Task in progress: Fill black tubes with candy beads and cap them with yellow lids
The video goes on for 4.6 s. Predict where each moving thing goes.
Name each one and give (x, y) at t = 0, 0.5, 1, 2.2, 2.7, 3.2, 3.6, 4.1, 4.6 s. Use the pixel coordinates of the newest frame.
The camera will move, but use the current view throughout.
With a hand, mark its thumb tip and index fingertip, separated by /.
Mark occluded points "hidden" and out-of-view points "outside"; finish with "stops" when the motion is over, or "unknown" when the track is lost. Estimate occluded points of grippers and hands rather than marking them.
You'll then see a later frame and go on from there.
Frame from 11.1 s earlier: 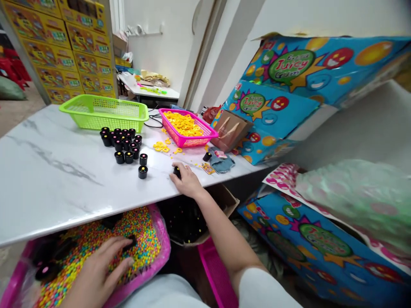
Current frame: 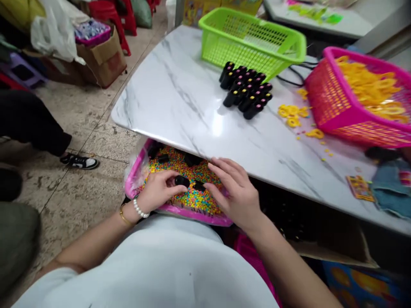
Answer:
black tube with yellow dot: (199, 186) (199, 186) (199, 186) (199, 186) (199, 186) (199, 186) (199, 186) (198, 187) (276, 125)
black tube with pink dot: (182, 181) (182, 189) (181, 197) (195, 184) (309, 150) (265, 115) stops
black tube with yellow dot: (163, 158) (163, 158) (163, 158) (163, 158) (169, 166) (166, 173) (171, 184) (173, 181) (175, 181)
left hand: (186, 187)/(181, 181) (184, 180)/(173, 197) (173, 192)/(176, 187) (165, 171)/(165, 168) (171, 169)/(169, 165) (170, 174)/(169, 168) (173, 188)/(174, 181) (174, 186)/(177, 178) (175, 186)/(174, 185)
right hand: (211, 185)/(208, 168) (185, 195)/(177, 177) (189, 195)/(173, 192) (194, 192)/(189, 181) (302, 150)/(306, 148) (267, 117)/(268, 119) (218, 177)/(214, 173) (201, 193)/(194, 184) (266, 132)/(271, 126)

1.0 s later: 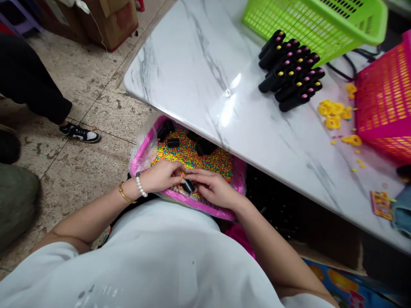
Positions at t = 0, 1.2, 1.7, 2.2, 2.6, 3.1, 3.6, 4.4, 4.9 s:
black tube with yellow dot: (209, 177) (209, 177) (209, 177) (209, 177) (209, 177) (211, 179) (318, 121) (308, 116) (308, 116)
black tube with pink dot: (188, 185) (208, 175) (341, 155) (302, 107) (305, 104) stops
black tube with yellow dot: (173, 143) (173, 143) (179, 151) (176, 158) (179, 170) (182, 168) (184, 167) (189, 170) (205, 174)
left hand: (181, 179)/(184, 174) (175, 156)/(174, 153) (181, 154)/(178, 149) (180, 160)/(179, 153) (181, 175)/(183, 168) (182, 173)/(186, 165) (184, 173)/(182, 171) (179, 166)/(179, 163) (166, 139)/(163, 138)
right hand: (198, 184)/(181, 179) (207, 184)/(204, 171) (338, 154)/(340, 152) (307, 110)/(306, 112) (235, 171)/(231, 165) (214, 185)/(208, 175) (304, 128)/(310, 121) (202, 176)/(198, 167) (208, 179)/(203, 172)

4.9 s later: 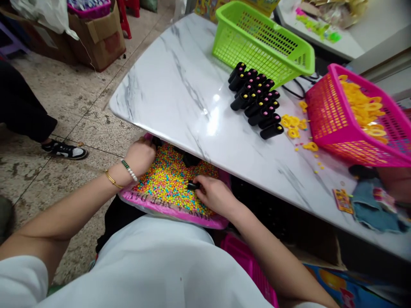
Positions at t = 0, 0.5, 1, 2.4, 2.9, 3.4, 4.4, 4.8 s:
black tube with yellow dot: (193, 185) (181, 193) (259, 155) (263, 140) stops
black tube with pink dot: (156, 141) (167, 170) (180, 180) (206, 194) (235, 189) (232, 184) (281, 142) (276, 139)
black tube with pink dot: hidden hidden hidden hidden (192, 160) (192, 161) (192, 165) (195, 186)
left hand: (153, 154)/(151, 153) (168, 175)/(169, 170) (177, 184)/(188, 177) (189, 157)/(196, 152) (185, 165)/(194, 156) (184, 166)/(194, 158) (190, 171)/(198, 160) (205, 189)/(193, 184)
right hand: (196, 190)/(191, 183) (186, 197)/(177, 182) (255, 164)/(259, 155) (208, 201)/(206, 189) (243, 195)/(239, 184) (241, 189)/(236, 180) (281, 149)/(285, 140) (214, 191)/(212, 178)

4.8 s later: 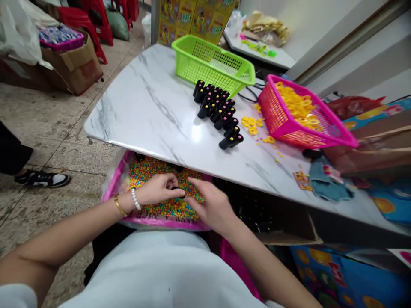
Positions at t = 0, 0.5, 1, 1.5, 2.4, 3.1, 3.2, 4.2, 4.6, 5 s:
black tube with pink dot: (178, 192) (182, 196) (180, 196) (237, 158) (233, 124) hidden hidden hidden hidden hidden
black tube with pink dot: hidden hidden hidden hidden hidden hidden hidden (178, 177) (171, 193) (173, 199)
black tube with pink dot: hidden hidden hidden hidden hidden hidden hidden (164, 168) (157, 191) (157, 189)
left hand: (186, 193)/(176, 191) (168, 174)/(165, 173) (165, 175)/(164, 176) (189, 178)/(186, 177) (217, 127)/(201, 101) (194, 188)/(191, 185) (175, 200)/(175, 195) (157, 172)/(163, 164) (151, 195)/(153, 184) (156, 199)/(149, 186)
right hand: (194, 193)/(191, 181) (187, 197)/(180, 193) (180, 201)/(175, 192) (232, 165)/(235, 158) (217, 132)/(225, 126) (219, 183)/(215, 174) (189, 188)/(184, 181) (174, 181)/(174, 177) (174, 194)/(167, 188) (177, 198)/(168, 194)

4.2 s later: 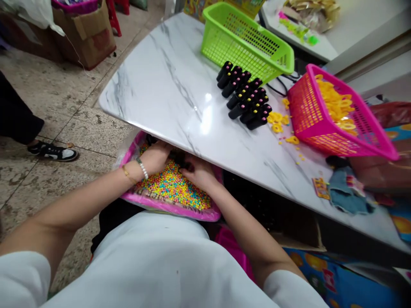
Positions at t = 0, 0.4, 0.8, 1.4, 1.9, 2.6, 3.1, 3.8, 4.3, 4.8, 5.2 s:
black tube with pink dot: (188, 166) (179, 181) (181, 187) (203, 189) (258, 131) (246, 124) stops
black tube with pink dot: (175, 156) (166, 177) (166, 176) (168, 177) (174, 173) (178, 180) (180, 187) (256, 145) (252, 132) stops
black tube with pink dot: hidden hidden hidden hidden hidden hidden (152, 182) (158, 186) (167, 183) (181, 181) (194, 188)
left hand: (167, 159)/(173, 151) (159, 181)/(161, 170) (165, 185)/(158, 172) (169, 179)/(168, 174) (173, 177)/(179, 170) (176, 184)/(177, 178) (156, 184)/(155, 175) (160, 188)/(164, 182) (164, 189)/(167, 183) (160, 145)/(159, 141) (160, 147)/(158, 140)
right hand: (183, 170)/(183, 166) (182, 183)/(176, 176) (185, 187)/(176, 182) (200, 193)/(197, 181) (251, 138)/(254, 133) (176, 188)/(174, 175) (178, 192)/(177, 184) (249, 149)/(255, 142) (178, 193)/(174, 182) (185, 184)/(178, 178) (196, 196)/(194, 184)

